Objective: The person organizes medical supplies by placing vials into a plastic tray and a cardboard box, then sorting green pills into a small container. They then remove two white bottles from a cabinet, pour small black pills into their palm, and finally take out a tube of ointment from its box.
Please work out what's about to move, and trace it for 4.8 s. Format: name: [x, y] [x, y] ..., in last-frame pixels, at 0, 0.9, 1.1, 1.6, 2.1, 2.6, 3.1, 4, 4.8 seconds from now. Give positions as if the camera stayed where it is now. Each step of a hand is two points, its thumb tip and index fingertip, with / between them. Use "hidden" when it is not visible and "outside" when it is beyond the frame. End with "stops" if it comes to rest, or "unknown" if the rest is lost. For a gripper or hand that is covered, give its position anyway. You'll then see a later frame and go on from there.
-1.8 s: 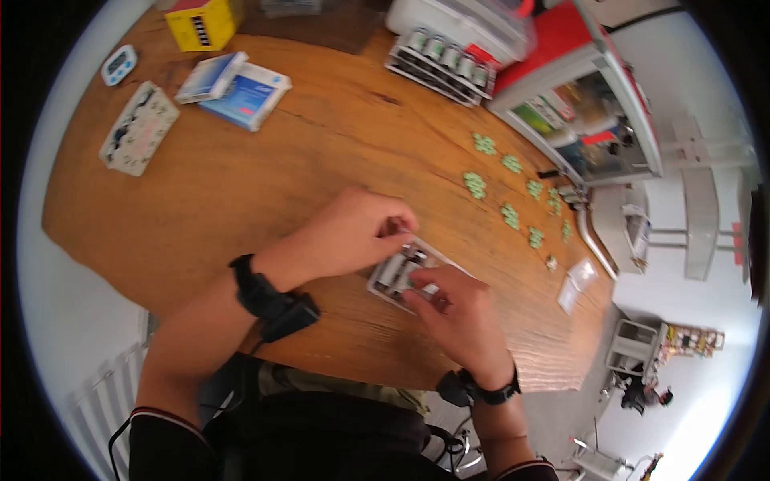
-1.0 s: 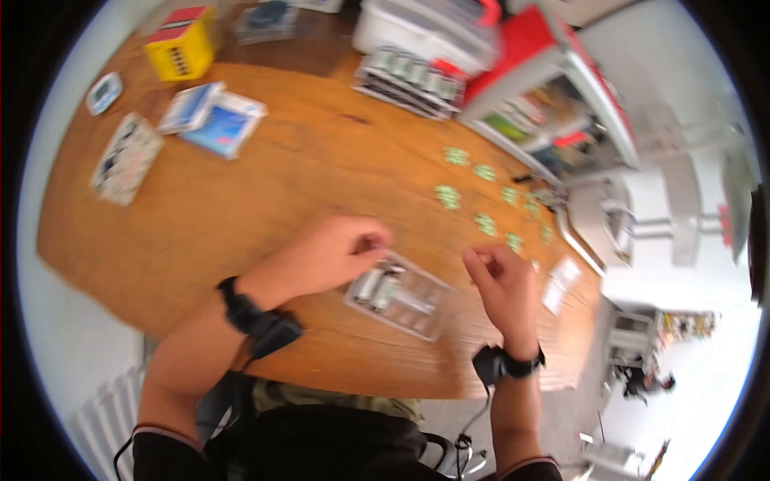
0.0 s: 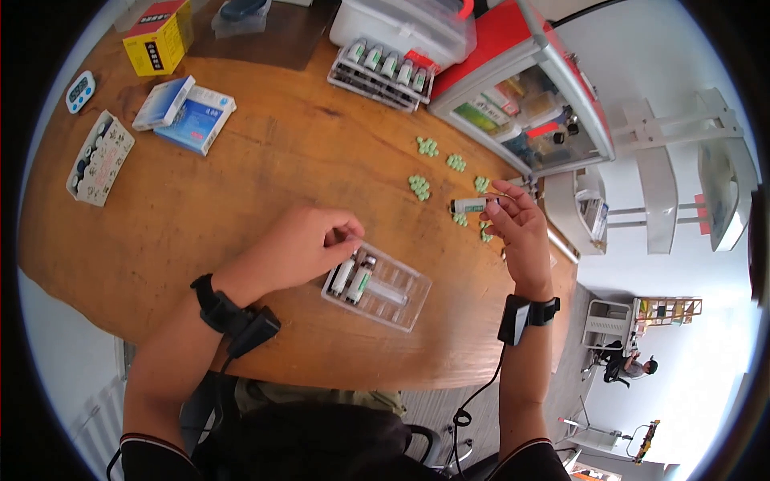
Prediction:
brown vial with white-green label: [472, 206] [377, 288] [379, 290] [385, 285] stops
brown vial with white-green label: hidden hidden hidden [525, 190] [516, 187] [393, 307] [395, 303] [406, 290] [406, 290]
right hand: [490, 203]/[492, 186] [381, 306]/[383, 290] [386, 303]/[386, 293] [532, 190]/[540, 176] [525, 188]/[526, 180] [408, 294]/[408, 285] [407, 290]/[405, 278] [463, 246]/[463, 241] [529, 195]/[538, 187]

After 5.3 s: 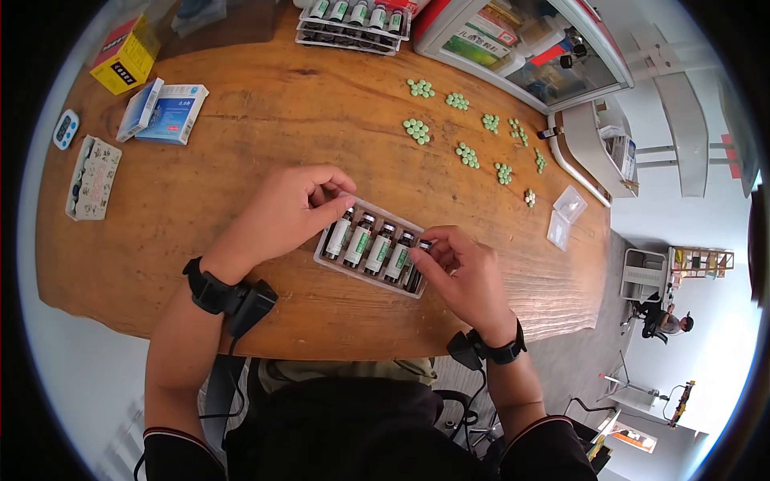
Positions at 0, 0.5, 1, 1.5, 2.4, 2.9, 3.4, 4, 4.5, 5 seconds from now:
clear plastic vial tray: [375, 247] [375, 247] [375, 247] [375, 247] [375, 247] [375, 247] [375, 247] [375, 247] [375, 247] [390, 228]
brown vial with white-green label: [416, 268] [416, 261] [419, 238] stops
brown vial with white-green label: hidden hidden hidden hidden [76, 190] [77, 184] [66, 185] [57, 172] [340, 187] [323, 213]
left hand: [349, 204]/[347, 194] [350, 199]/[350, 190] [335, 188]/[338, 177] [58, 215]/[56, 211] [73, 205]/[71, 193] [74, 199]/[75, 184] [54, 190]/[47, 188] [47, 175]/[39, 183] [315, 180]/[305, 167] [314, 179]/[315, 172]
right hand: [418, 254]/[427, 240] [415, 268]/[436, 268] [418, 218]/[439, 237] [428, 218]/[444, 238] [431, 228]/[445, 243] [429, 227]/[443, 243] [429, 227]/[444, 244] [436, 225]/[442, 239] [454, 208]/[443, 221] [432, 234]/[447, 201]

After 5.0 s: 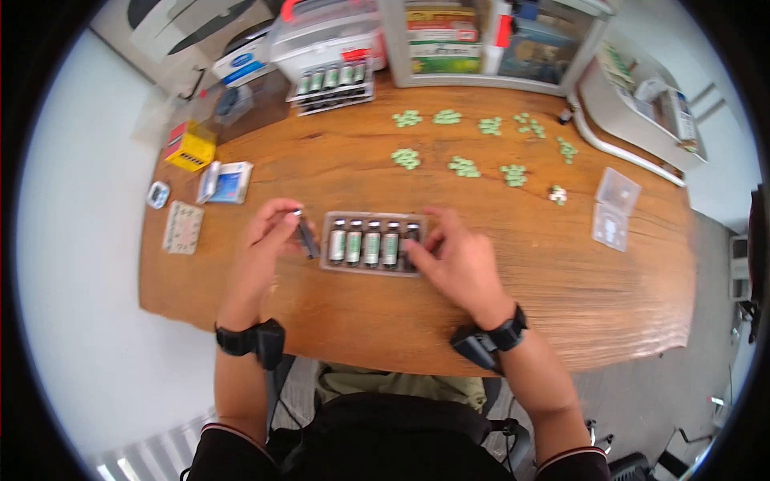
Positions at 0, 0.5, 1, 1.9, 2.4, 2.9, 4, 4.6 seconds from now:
brown vial with white-green label: [306, 236] [308, 238] [311, 240] [307, 241] [305, 241] [318, 231] [276, 229] [279, 236]
brown vial with white-green label: [567, 114] [567, 114] [567, 114] [567, 114] [567, 114] [567, 114] [515, 104] [296, 237]
left hand: [291, 213]/[298, 209] [320, 219]/[324, 238] [332, 231]/[327, 236] [316, 227]/[321, 233] [331, 239]/[321, 230] [350, 234]/[326, 233] [259, 202]/[287, 205] [268, 208]/[301, 194]
right hand: [411, 245]/[429, 213] [398, 250]/[421, 218] [406, 249]/[415, 229] [405, 249]/[415, 228] [395, 243]/[414, 229] [383, 245]/[418, 231] [517, 97]/[526, 92] [292, 207]/[299, 198]

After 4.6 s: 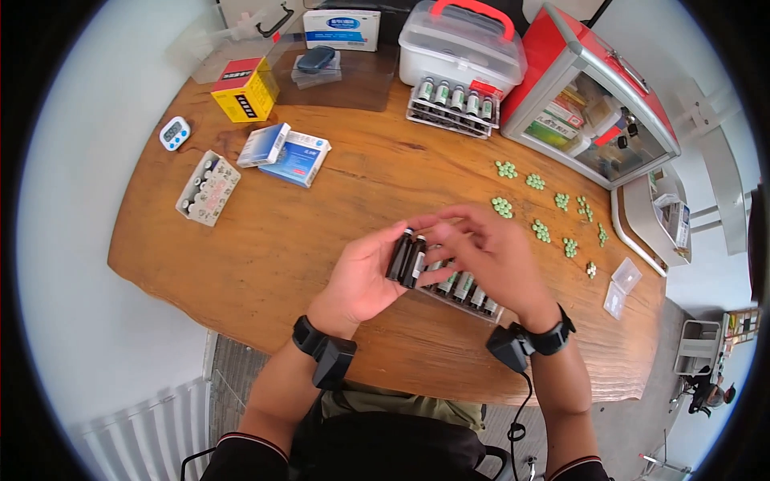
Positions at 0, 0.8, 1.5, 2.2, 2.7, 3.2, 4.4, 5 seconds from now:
clear plastic vial tray: [463, 289] [463, 289] [463, 289] [463, 289] [463, 289] [463, 289] [463, 289] [448, 277]
brown vial with white-green label: [448, 281] [448, 281] [448, 281] [448, 281] [448, 281] [448, 281] [448, 281] [429, 278]
brown vial with white-green label: [463, 286] [463, 286] [463, 286] [463, 286] [463, 286] [463, 286] [463, 286] [448, 278]
brown vial with white-green label: [479, 295] [479, 295] [479, 295] [479, 295] [479, 295] [479, 295] [479, 295] [466, 279]
brown vial with white-green label: [492, 304] [492, 304] [492, 304] [492, 304] [492, 304] [492, 304] [492, 304] [483, 278]
brown vial with white-green label: [399, 255] [452, 294] [451, 328] [262, 234] [175, 179] [191, 191] hidden hidden
brown vial with white-green label: [415, 261] [445, 296] [469, 326] [437, 347] [178, 162] [202, 172] hidden hidden
left hand: [401, 220]/[438, 218] [481, 296]/[483, 260] [466, 345]/[469, 316] [418, 366]/[436, 344] [169, 174]/[166, 161] [192, 169]/[190, 159] [419, 311]/[431, 246] [422, 304]/[427, 247]
right hand: [445, 233]/[439, 222] [457, 331]/[450, 309] [445, 350]/[438, 336] [423, 360]/[418, 324] [416, 349]/[412, 323] [423, 343]/[418, 326] [473, 335]/[470, 324] [606, 294]/[623, 292]

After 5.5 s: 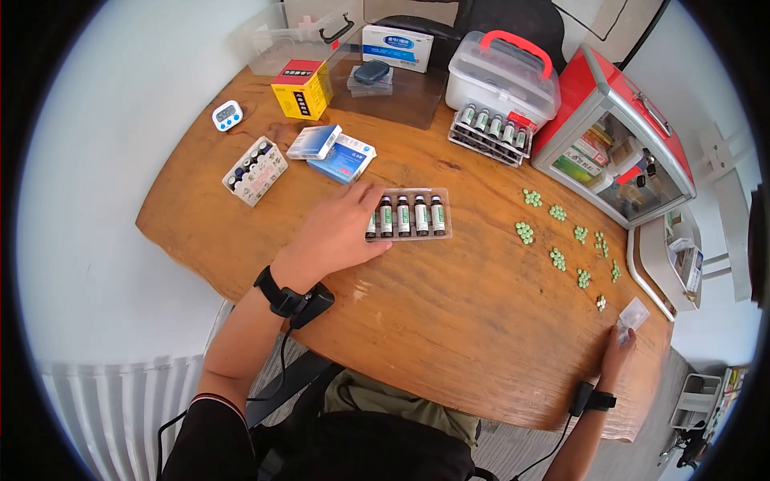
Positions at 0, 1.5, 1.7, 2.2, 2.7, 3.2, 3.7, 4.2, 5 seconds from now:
clear plastic vial tray: [407, 215] [496, 122] stops
brown vial with white-green label: [386, 218] [481, 113] stops
brown vial with white-green label: [404, 216] [496, 120] stops
brown vial with white-green label: [421, 215] [510, 126] stops
brown vial with white-green label: [438, 215] [523, 133] stops
clear hinged Hello Kitty pill case: [629, 321] [612, 308] [553, 278] [509, 257] [521, 285] [524, 292] [527, 296] [525, 301] [532, 295]
small green pill: hidden hidden hidden hidden [599, 306] [527, 308] [523, 320] [517, 325] [529, 304]
left hand: [384, 243]/[381, 188] [532, 312]/[534, 287] [530, 271]/[534, 267] [484, 234]/[491, 235] [500, 266]/[508, 266] [503, 275]/[511, 270] [505, 276]/[514, 275] stops
right hand: [616, 328]/[630, 329] [592, 328]/[621, 322] [529, 305]/[571, 282] [611, 297]/[607, 300] [600, 306]/[601, 311] [533, 314]/[538, 306] [550, 303]/[550, 297] [538, 311]/[535, 287] [533, 335]/[557, 272]

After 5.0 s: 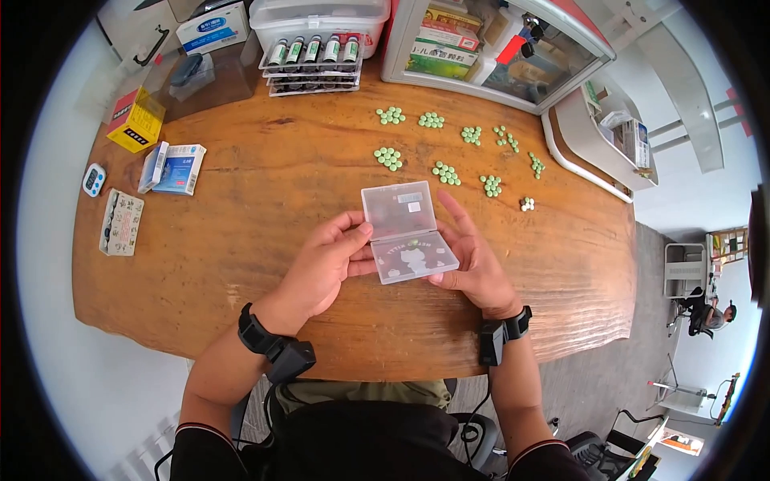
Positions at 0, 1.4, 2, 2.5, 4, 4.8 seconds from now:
clear hinged Hello Kitty pill case: [407, 234] [422, 214] [418, 226] [425, 223] [408, 225] [410, 228]
small green pill: [413, 244] hidden hidden [395, 260] [403, 270] [402, 271]
small white pill: hidden hidden hidden hidden [418, 255] [431, 267]
left hand: [367, 224]/[382, 221] [391, 245]/[384, 209] [387, 245]/[384, 212] [389, 251]/[393, 218] [375, 238]/[386, 221] [377, 239]/[388, 221]
right hand: [426, 283]/[444, 192] [442, 240]/[435, 210] [444, 234]/[436, 216] [453, 226]/[438, 227] [440, 252]/[443, 239] [530, 206]/[530, 202]

